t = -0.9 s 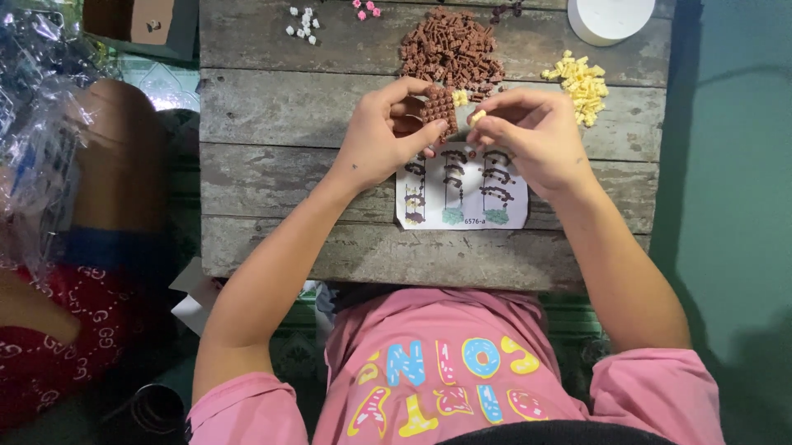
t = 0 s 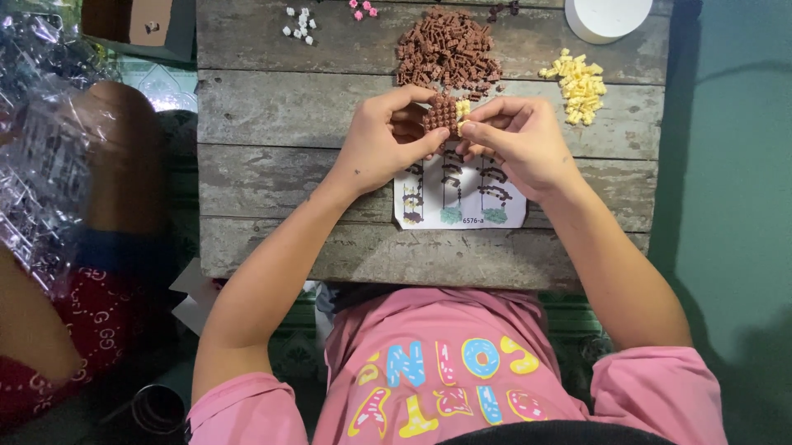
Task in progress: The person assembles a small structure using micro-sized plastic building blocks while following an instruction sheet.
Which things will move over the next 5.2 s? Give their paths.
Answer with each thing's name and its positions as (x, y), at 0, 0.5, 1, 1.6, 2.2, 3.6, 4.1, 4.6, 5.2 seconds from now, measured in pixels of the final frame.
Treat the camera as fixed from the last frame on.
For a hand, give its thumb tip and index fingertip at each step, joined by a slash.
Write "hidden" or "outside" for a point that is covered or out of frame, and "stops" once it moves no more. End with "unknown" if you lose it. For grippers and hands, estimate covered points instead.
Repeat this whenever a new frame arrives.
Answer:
brown and yellow block assembly: (443, 116) (442, 115) (442, 115) (443, 120) (447, 149) (409, 143) (355, 129) (383, 131) (390, 138)
small yellow brick: (462, 127) (462, 125) (460, 126) (460, 135) hidden (412, 158) (354, 145) (380, 145) hidden
left hand: (439, 128)/(437, 92) (440, 127)/(438, 93) (440, 128)/(438, 94) (443, 134)/(443, 98) (438, 132)/(454, 115) (399, 158)/(406, 135) (338, 138)/(356, 113) (376, 155)/(382, 118) (438, 129)/(443, 114)
right hand: (460, 126)/(464, 121) (465, 122)/(466, 121) (461, 123)/(463, 122) (485, 108)/(477, 113) (445, 218)/(443, 170) (443, 213)/(462, 163) (450, 207)/(461, 166) (451, 206)/(458, 168) (564, 76)/(574, 50)

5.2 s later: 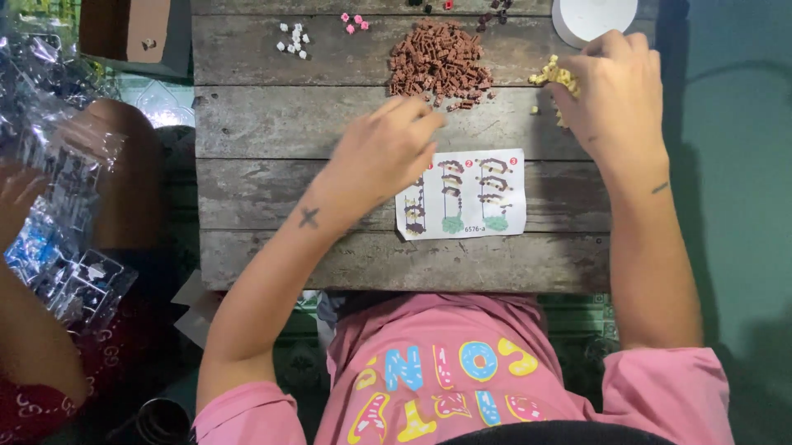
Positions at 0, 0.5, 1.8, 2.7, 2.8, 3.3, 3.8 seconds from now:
small yellow brick piece: hidden hidden (486, 114) (480, 119) (479, 119) (477, 104) (477, 99)
left hand: (431, 142)/(436, 127) (522, 86)/(530, 86) (491, 128)/(490, 108) (485, 130)/(483, 112) (484, 129)/(482, 111) (482, 111)/(488, 94) (482, 105)/(487, 95)
right hand: (554, 86)/(562, 61) (562, 83)/(555, 62) (490, 117)/(495, 102) (480, 122)/(483, 108) (481, 123)/(485, 109) (582, 63)/(578, 62) (563, 79)/(570, 77)

